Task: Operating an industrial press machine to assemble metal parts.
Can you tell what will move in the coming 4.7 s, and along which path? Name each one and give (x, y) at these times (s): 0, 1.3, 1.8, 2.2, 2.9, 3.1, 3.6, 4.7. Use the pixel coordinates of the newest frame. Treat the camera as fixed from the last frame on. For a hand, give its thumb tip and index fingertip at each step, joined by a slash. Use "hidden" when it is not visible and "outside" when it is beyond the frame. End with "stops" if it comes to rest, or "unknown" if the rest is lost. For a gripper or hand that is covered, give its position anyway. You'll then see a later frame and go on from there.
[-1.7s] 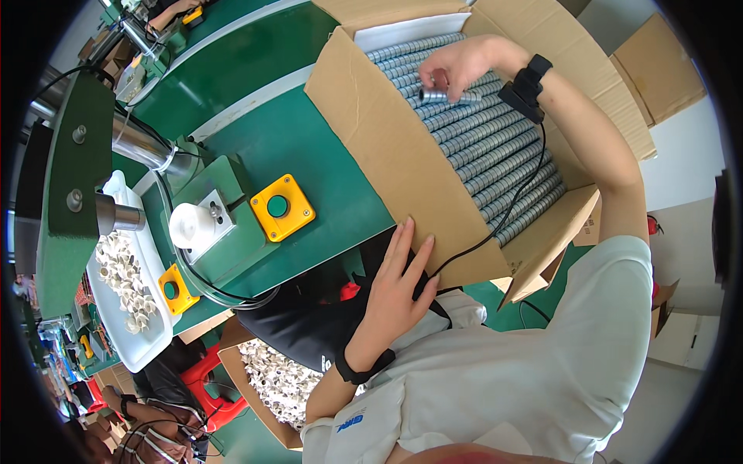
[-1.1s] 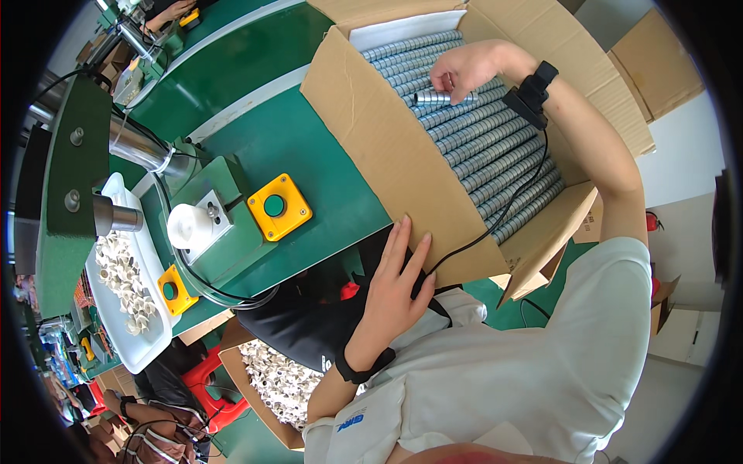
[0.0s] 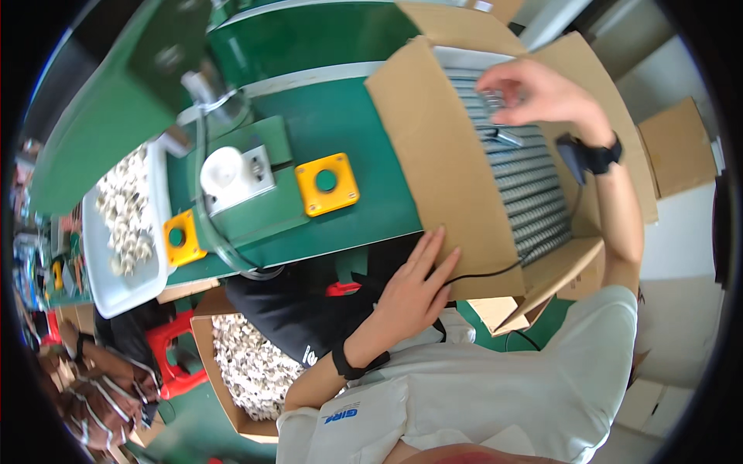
stack of metal rings: (492, 102) hidden (300, 89) (303, 88) (312, 128) (321, 126) (341, 136) hidden
white plastic impeller: hidden (146, 231) (135, 229) (226, 166) (235, 170) (238, 164) (236, 167) hidden
left hand: (444, 285)/(456, 247) (145, 245)/(136, 230) (146, 221)/(136, 203) (239, 169)/(227, 162) (235, 178)/(226, 184) (233, 194)/(225, 190) (199, 251)/(191, 252) (239, 388)/(225, 392)
right hand: (500, 125)/(479, 92) (280, 120)/(284, 114) (288, 112)/(302, 109) (288, 121)/(297, 117) (300, 153)/(308, 146) (311, 162)/(323, 147) (345, 185)/(362, 148) (209, 146)/(217, 129)

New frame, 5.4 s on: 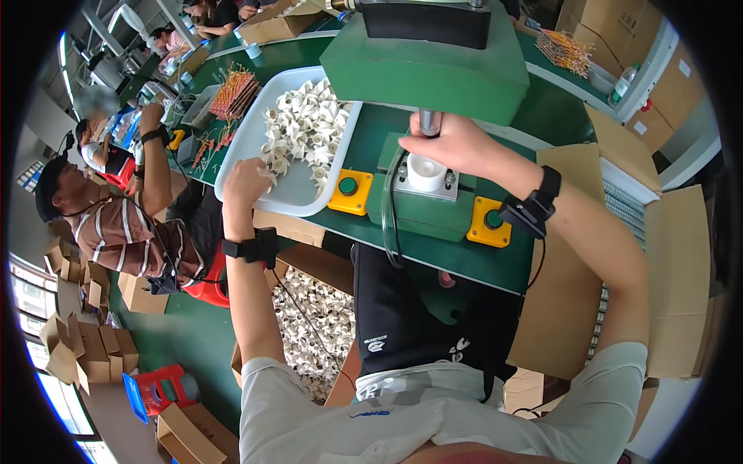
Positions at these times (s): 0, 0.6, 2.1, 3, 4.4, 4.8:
stack of metal rings: hidden (487, 150) (495, 155) hidden (495, 158) (487, 191)
white plastic impeller: hidden (270, 171) (420, 167) (426, 169) hidden hidden
left hand: (268, 180)/(264, 166) (272, 180)/(269, 167) (421, 169)/(422, 152) (374, 199)/(365, 186) (306, 182)/(301, 172) (308, 185)/(303, 177)
right hand: (409, 138)/(439, 142) (474, 159)/(497, 157) (476, 175)/(502, 166) (495, 223)/(515, 201) (478, 174)/(485, 168) (473, 204)/(473, 199)

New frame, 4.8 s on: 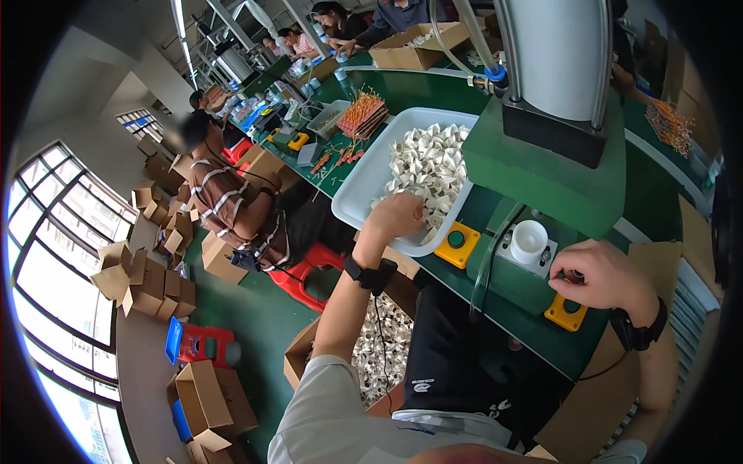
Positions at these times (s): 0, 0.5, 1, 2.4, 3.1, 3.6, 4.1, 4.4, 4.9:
stack of metal rings: (572, 276) (566, 261) (585, 246) hidden hidden hidden hidden hidden hidden
white plastic impeller: hidden (457, 213) (521, 237) (519, 246) (458, 271) hidden hidden hidden hidden
white plastic impeller: hidden hidden hidden hidden hidden hidden (429, 218) (418, 209) (509, 226)
left hand: (417, 223)/(414, 215) (468, 233)/(469, 203) (532, 256)/(535, 232) (465, 261)/(458, 249) (478, 270)/(463, 264) (340, 315)/(336, 309) (432, 228)/(433, 215) (426, 214)/(424, 204) (497, 236)/(502, 224)
right hand: (557, 286)/(559, 281) (555, 272)/(559, 270) (566, 256)/(571, 254) (570, 312)/(589, 285) (560, 255)/(575, 264) (570, 153)/(538, 197) (598, 211)/(597, 251) (575, 234)/(587, 258) (573, 241)/(588, 259)

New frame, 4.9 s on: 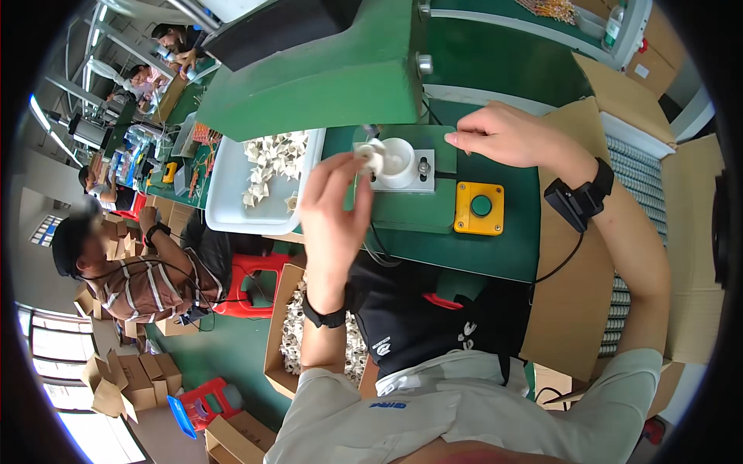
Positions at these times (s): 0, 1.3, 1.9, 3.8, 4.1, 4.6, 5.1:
white plastic impeller: (371, 157) (396, 159) (413, 126) hidden hidden hidden hidden
white plastic impeller: hidden (291, 205) (291, 205) (283, 186) (279, 168) (394, 164) (396, 159)
left hand: (358, 174)/(356, 160) (332, 220)/(328, 201) (410, 133)/(381, 106) (286, 186)/(288, 181) (289, 159)/(289, 145) (398, 166)/(398, 150) (394, 167)/(393, 157)
right hand: (452, 141)/(483, 152) (486, 217)/(492, 184) (455, 162)/(472, 165) (416, 139)/(453, 135) (428, 120)/(463, 119) (434, 121)/(447, 119) (439, 128)/(446, 125)

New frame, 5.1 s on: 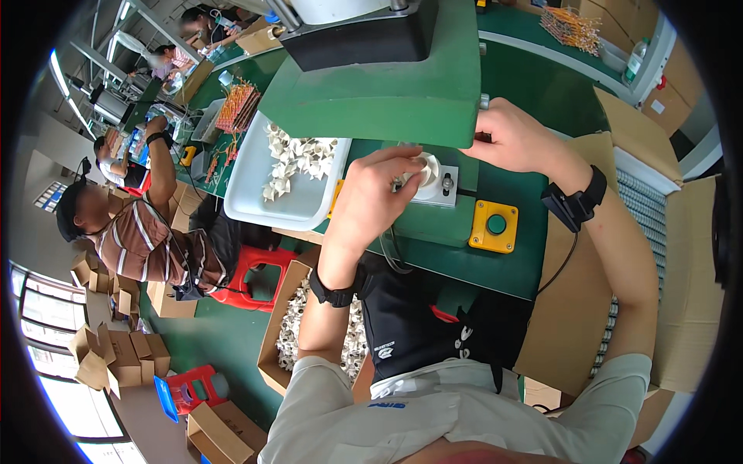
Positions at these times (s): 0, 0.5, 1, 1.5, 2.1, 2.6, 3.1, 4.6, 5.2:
stack of metal rings: hidden hidden hidden hidden hidden (632, 254) (650, 205) (508, 187) (497, 167)
white plastic impeller: (420, 171) (422, 173) (422, 173) (315, 288) hidden hidden hidden hidden hidden
white plastic impeller: hidden hidden hidden hidden (272, 191) (282, 183) (252, 178) (412, 164) (412, 164)
left hand: (419, 177)/(419, 168) (360, 222)/(355, 208) (362, 221)/(352, 210) (316, 278)/(302, 269) (271, 201)/(266, 185) (270, 198)/(267, 183) (255, 181)/(246, 166) (354, 229)/(353, 204) (415, 183)/(388, 148)
right hand: (464, 146)/(470, 144) (496, 223)/(511, 201) (497, 220)/(512, 195) (406, 83)/(398, 116) (589, 178)/(580, 179) (631, 249)/(636, 236) (659, 170)/(642, 186) (504, 230)/(516, 199) (490, 206)/(502, 185)

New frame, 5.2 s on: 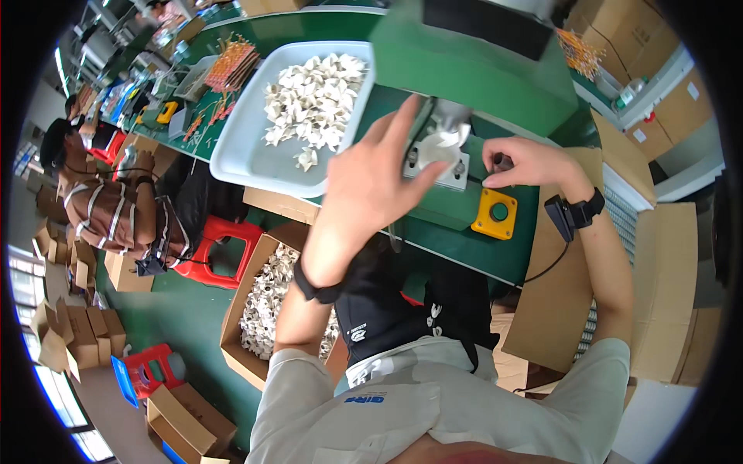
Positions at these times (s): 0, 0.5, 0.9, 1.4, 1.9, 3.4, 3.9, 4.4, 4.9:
stack of metal rings: (500, 161) (460, 108) (446, 109) (493, 150) (510, 136) (502, 144) (503, 151) (505, 158) (473, 92)
white plastic impeller: (306, 159) (306, 159) (306, 159) (303, 151) (316, 125) (434, 149) (434, 149) (442, 124) hidden
left hand: (433, 164)/(410, 126) (299, 280)/(287, 272) (250, 192)/(242, 180) (303, 164)/(300, 149) (329, 117)/(321, 121) (428, 160)/(410, 141) (362, 189)/(352, 188) (463, 117)/(445, 107) (287, 266)/(269, 255)
right hand: (490, 196)/(502, 179) (442, 127)/(446, 113) (415, 126)/(420, 111) (469, 167)/(461, 142) (484, 146)/(486, 134) (482, 170)/(484, 155) (498, 219)/(514, 192) (494, 187)/(509, 170) (449, 119)/(450, 104)

